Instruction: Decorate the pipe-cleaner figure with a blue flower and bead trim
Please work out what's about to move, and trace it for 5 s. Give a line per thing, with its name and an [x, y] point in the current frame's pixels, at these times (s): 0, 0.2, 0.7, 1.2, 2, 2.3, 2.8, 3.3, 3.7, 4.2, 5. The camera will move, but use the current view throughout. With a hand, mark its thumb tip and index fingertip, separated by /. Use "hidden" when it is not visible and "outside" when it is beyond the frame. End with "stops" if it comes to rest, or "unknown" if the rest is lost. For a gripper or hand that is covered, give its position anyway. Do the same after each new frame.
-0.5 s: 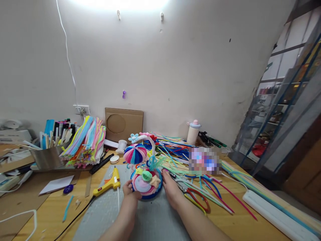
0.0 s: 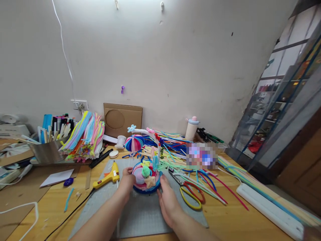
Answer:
left hand: [136, 178]/[133, 168] [136, 170]/[134, 166] [122, 162]/[112, 153] [140, 144]/[120, 136] [142, 141]/[122, 139] [144, 141]/[123, 139] [143, 143]/[123, 138] [133, 145]/[122, 133] [126, 142]/[120, 128] [123, 138]/[116, 122] [130, 146]/[119, 132]
right hand: [161, 174]/[158, 169] [161, 177]/[157, 170] [176, 170]/[177, 161] [148, 129]/[146, 124] [136, 132]/[133, 124] [138, 131]/[131, 126] [139, 131]/[130, 130] [139, 130]/[131, 129] [140, 131]/[131, 129] [139, 130]/[131, 129] [137, 131]/[129, 129]

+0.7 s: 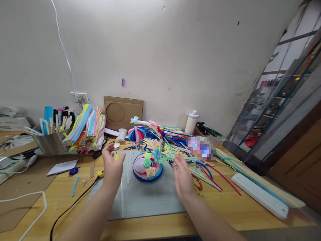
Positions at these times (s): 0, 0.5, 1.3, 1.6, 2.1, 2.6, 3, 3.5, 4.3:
left hand: [125, 152]/[115, 144] [142, 136]/[122, 128] [144, 133]/[124, 131] [145, 133]/[125, 131] [145, 135]/[126, 130] [135, 136]/[124, 125] [129, 134]/[122, 120] [125, 130]/[118, 114] [133, 137]/[121, 124]
right hand: [176, 160]/[178, 152] [150, 121]/[148, 116] [138, 124]/[136, 116] [140, 123]/[133, 118] [141, 123]/[133, 122] [141, 123]/[133, 121] [142, 123]/[133, 121] [141, 123]/[133, 121] [139, 123]/[131, 121]

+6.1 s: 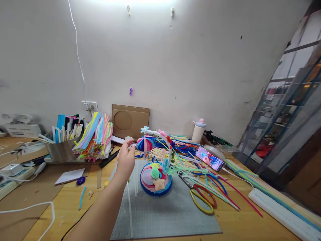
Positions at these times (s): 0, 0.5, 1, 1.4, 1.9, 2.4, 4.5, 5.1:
left hand: [134, 145]/[134, 141] [149, 152]/[138, 135] unknown

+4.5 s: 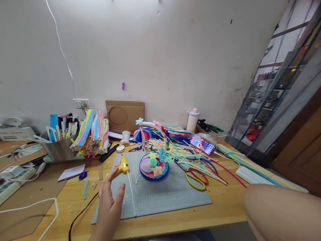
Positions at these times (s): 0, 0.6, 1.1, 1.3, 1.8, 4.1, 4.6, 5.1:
left hand: [122, 183]/[118, 170] [134, 191]/[132, 178] [137, 191]/[135, 180] [136, 190]/[134, 179] [139, 183]/[136, 172] [147, 179]/[144, 168] [144, 173]/[138, 161] [146, 176]/[140, 163]

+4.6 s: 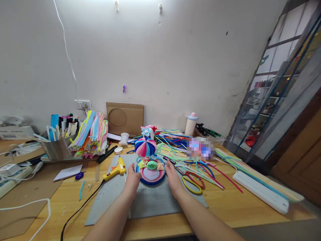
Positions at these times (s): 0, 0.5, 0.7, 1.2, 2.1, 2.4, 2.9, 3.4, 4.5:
left hand: [141, 174]/[135, 163] [143, 178]/[137, 165] [143, 179]/[137, 167] [140, 178]/[135, 168] [141, 183]/[141, 169] [138, 182]/[139, 169] stops

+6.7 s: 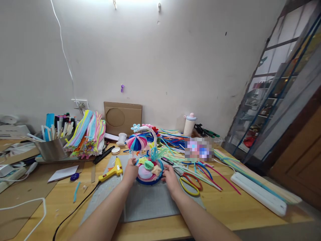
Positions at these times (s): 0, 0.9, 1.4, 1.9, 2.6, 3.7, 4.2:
left hand: [138, 160]/[137, 157] [142, 175]/[138, 164] [144, 160]/[143, 158] [139, 178]/[134, 167] [141, 180]/[137, 167] [135, 174]/[130, 161] [135, 174]/[129, 162]

